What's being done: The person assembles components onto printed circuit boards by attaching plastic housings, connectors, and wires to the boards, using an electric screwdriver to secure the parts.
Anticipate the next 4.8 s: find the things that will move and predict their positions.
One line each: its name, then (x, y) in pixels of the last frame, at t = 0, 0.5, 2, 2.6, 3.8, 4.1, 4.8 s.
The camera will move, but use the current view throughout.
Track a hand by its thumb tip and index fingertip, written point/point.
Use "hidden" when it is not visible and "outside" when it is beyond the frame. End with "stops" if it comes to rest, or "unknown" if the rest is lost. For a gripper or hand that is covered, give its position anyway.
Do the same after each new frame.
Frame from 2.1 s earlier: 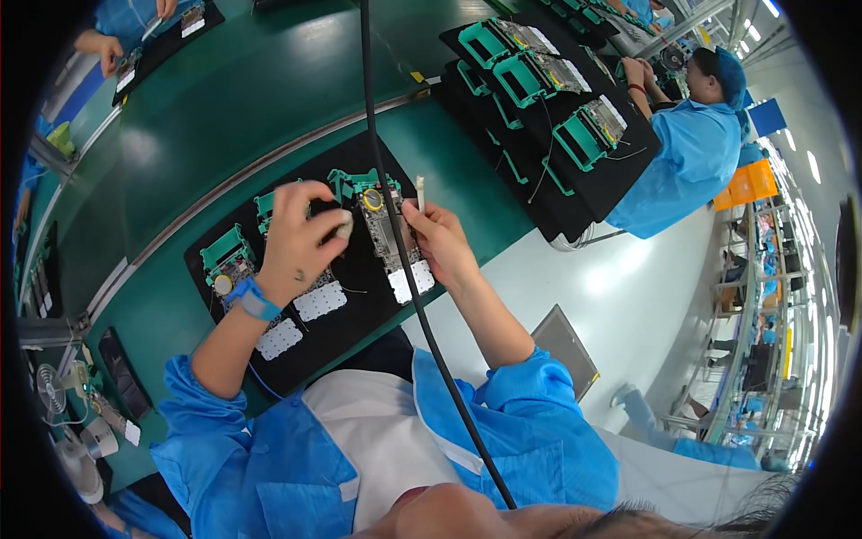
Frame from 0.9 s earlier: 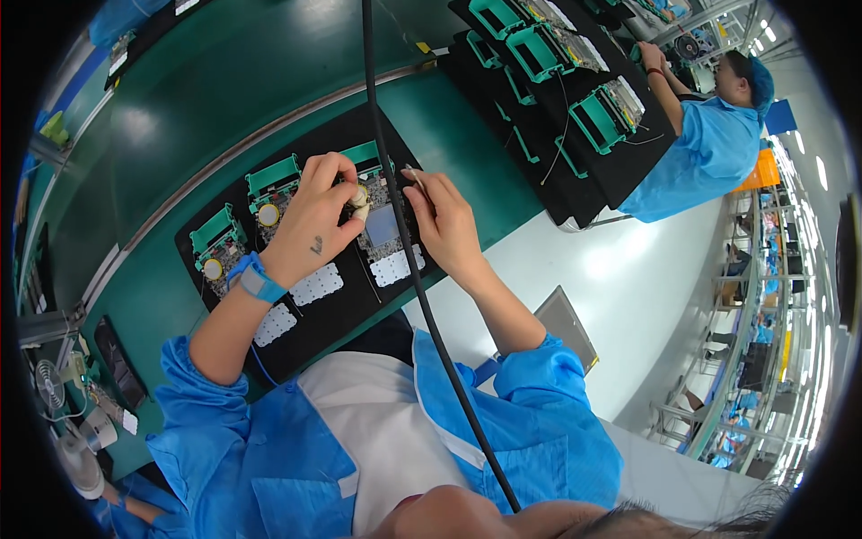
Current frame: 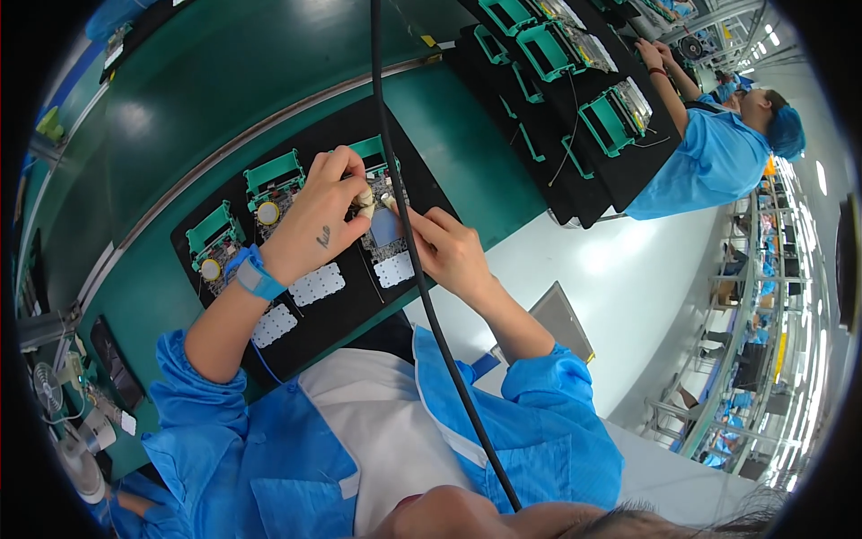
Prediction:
metal tweezers with white wrapped end: (399, 210) (387, 213) (391, 204) (405, 192) (397, 206) (387, 210) (438, 191)
black foam tray: (307, 241) (307, 241) (307, 241) (307, 241) (307, 241) (307, 241) (284, 276)
circuit board with green housing: (232, 274) (232, 274) (232, 274) (232, 274) (232, 274) (232, 274) (226, 303)
circuit board with green housing: (290, 230) (290, 230) (290, 230) (290, 230) (290, 230) (290, 230) (277, 261)
circuit board with green housing: (382, 220) (382, 216) (376, 223) (380, 216) (364, 218) (361, 222) (330, 275)
left hand: (360, 219)/(355, 203) (361, 218)/(355, 202) (357, 219)/(353, 198) (359, 217)/(351, 200) (363, 219)/(351, 201) (366, 223)/(354, 205) (204, 298)/(204, 279)
right hand: (408, 230)/(397, 202) (405, 238)/(388, 208) (391, 214)/(392, 195) (398, 202)/(397, 185) (410, 234)/(393, 202) (405, 240)/(386, 206) (418, 196)/(426, 208)

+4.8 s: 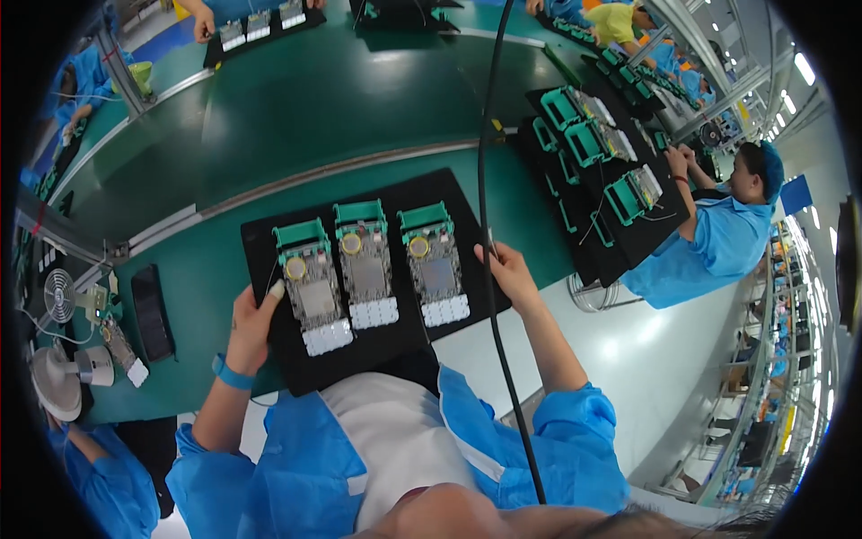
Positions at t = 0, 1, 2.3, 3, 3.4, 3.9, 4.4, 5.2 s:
metal tweezers with white wrapped end: (493, 248) (414, 130) (394, 266) (362, 241) (373, 245) (367, 261) (342, 268) (368, 262)
black foam tray: (369, 280) (316, 75) (316, 75) (316, 75) hidden hidden hidden hidden
circuit board with green housing: (312, 287) (269, 59) (269, 59) hidden hidden hidden hidden hidden
circuit board with green housing: (366, 267) (298, 62) (298, 62) hidden hidden hidden hidden hidden
circuit board with green housing: (434, 268) (333, 73) (333, 73) hidden hidden hidden hidden hidden
circuit board with green housing: (579, 106) (579, 106) (579, 106) (348, 262) (350, 270) (341, 278) stops
left hand: (275, 286)/(277, 272) (266, 237)/(267, 223) (266, 235)/(259, 215) (314, 247)/(306, 228) (312, 263)/(311, 244) (316, 276)/(313, 264) (317, 276)/(317, 261) (322, 282)/(317, 266)
right hand: (478, 249)/(481, 261) (429, 138)/(424, 136) (390, 280)/(384, 269) (356, 245)/(353, 260) (364, 249)/(358, 262) (356, 275)/(360, 256) (352, 272)/(341, 259) (374, 273)/(366, 252)

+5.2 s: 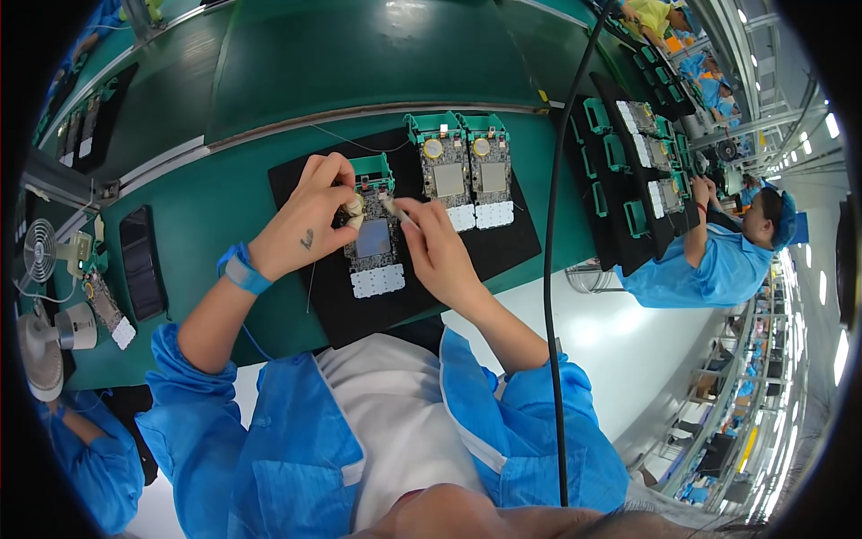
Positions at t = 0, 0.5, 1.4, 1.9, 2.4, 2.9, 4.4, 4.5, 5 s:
metal tweezers with white wrapped end: (401, 216) (376, 225) (426, 198) (453, 184) (447, 201) (414, 220) (427, 226) (420, 229) (411, 227)
circuit board with green housing: (372, 230) (369, 232) (322, 202) stops
circuit board with green housing: (446, 172) (446, 172) (431, 190) (443, 203) (420, 229) stops
left hand: (347, 232)/(343, 214) (350, 232)/(344, 215) (360, 225)/(360, 207) (404, 189)/(416, 170) (387, 222)/(397, 210) (379, 222)/(389, 207) (389, 235)/(385, 217) stops
right hand: (407, 228)/(400, 204) (391, 250)/(375, 220) (430, 202)/(455, 185) (443, 189)/(431, 206) (425, 220)/(434, 203) (419, 228)/(418, 210) (439, 252)/(431, 223) (432, 255)/(424, 226) (423, 259)/(413, 227)

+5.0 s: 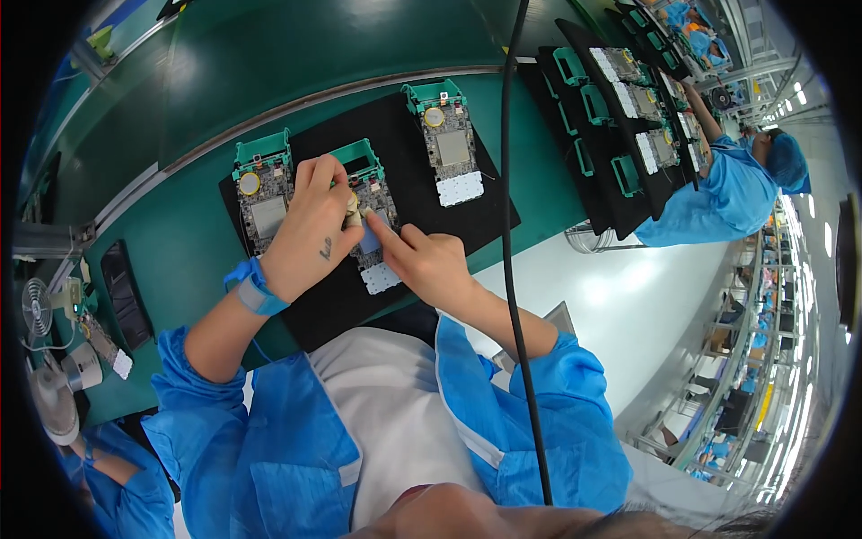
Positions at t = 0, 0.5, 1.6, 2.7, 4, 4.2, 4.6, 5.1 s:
metal tweezers with white wrapped end: (370, 217) (470, 129) (483, 165) (458, 182) (445, 186) (480, 161) (481, 173) (461, 81)
black foam tray: (368, 212) (368, 212) (368, 212) (368, 212) (371, 207) (356, 202) (354, 206) (340, 94)
circuit board with green housing: (267, 203) (267, 203) (267, 203) (267, 203) (274, 216) (282, 224) (262, 222) (256, 69)
circuit board with green housing: (369, 221) (345, 208) (339, 212) (339, 212) (337, 208) (336, 212) (320, 214) (305, 72)
circuit board with green housing: (450, 143) (444, 146) (448, 193) (449, 199) (425, 180) (416, 176) (395, 188) (378, 67)
left hand: (348, 230)/(340, 212) (387, 224)/(391, 200) (404, 185)/(410, 169) (409, 199)/(407, 182) (259, 188)/(246, 156) (263, 223)/(244, 183) (218, 238)/(213, 222) (196, 174)/(200, 156)
right hand: (389, 248)/(371, 217) (459, 130)/(460, 133) (457, 171)/(453, 173) (462, 194)/(461, 173) (433, 202)/(449, 176) (462, 173)/(485, 156) (464, 176)/(467, 178) (449, 78)/(453, 74)

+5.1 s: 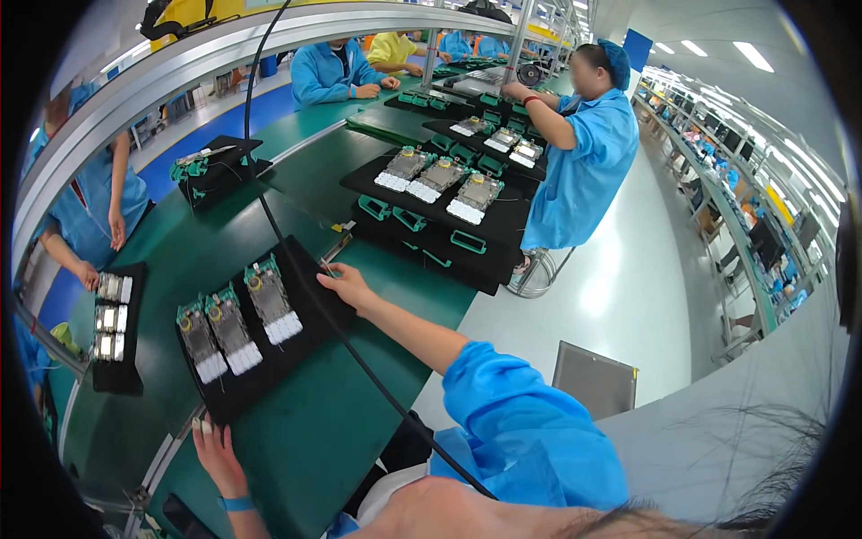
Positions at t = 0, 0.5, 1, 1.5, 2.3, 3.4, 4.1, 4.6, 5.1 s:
metal tweezers with white wrapped end: (329, 269) (257, 293) (522, 217) (528, 231) (397, 302) (300, 395) (312, 393) (298, 415) (308, 382)
black foam tray: (263, 330) (210, 281) (215, 272) stops
circuit board with green housing: (199, 342) (161, 279) (168, 271) stops
circuit board with green housing: (230, 330) (180, 276) (189, 268) stops
circuit board with green housing: (271, 300) (211, 266) (221, 256) stops
black foam tray: (435, 189) (435, 189) (442, 188) (441, 193) (329, 382) stops
circuit board with green housing: (404, 167) (404, 167) (410, 168) (403, 168) (293, 421) stops
circuit board with green housing: (439, 177) (439, 177) (445, 179) (437, 174) (322, 384) (331, 362) stops
circuit board with green housing: (477, 195) (477, 195) (482, 197) (481, 191) (353, 349) (374, 324) stops
left hand: (204, 428)/(199, 415) (304, 434)/(294, 420) unknown
right hand: (318, 275)/(322, 268) (286, 286)/(282, 283) (515, 215)/(521, 233) (515, 225)/(508, 221) (388, 314)/(388, 292) (295, 406)/(296, 415) (305, 408)/(310, 403) (307, 418)/(295, 412) (311, 397)/(303, 386)

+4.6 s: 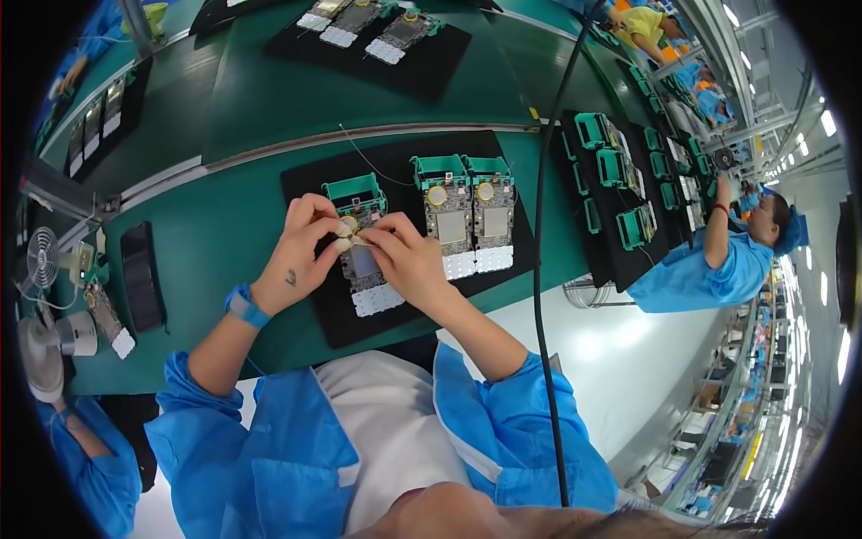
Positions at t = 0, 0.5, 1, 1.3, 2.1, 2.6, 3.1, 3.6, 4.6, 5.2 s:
metal tweezers with white wrapped end: (365, 237) (406, 214) (383, 239) (368, 249) (455, 208) (454, 203) (461, 208) (418, 231) stops
circuit board with green housing: (448, 217) (448, 217) (448, 217) (448, 217) (435, 217) (439, 225) (433, 235) (426, 238) stops
left hand: (337, 247)/(340, 230) (344, 248)/(343, 232) (344, 251)/(340, 234) (342, 254)/(338, 236) (384, 250)/(395, 229) (407, 213)/(420, 193) (396, 223)/(402, 208) (389, 233)/(399, 221) (400, 240)/(399, 226) (398, 240)/(401, 223)
right hand: (370, 246)/(366, 232) (396, 231)/(395, 213) (395, 264)/(383, 234) (381, 277)/(366, 245) (452, 211)/(472, 198) (448, 206)/(438, 226) (446, 212)/(437, 226) (421, 246)/(420, 226) stops

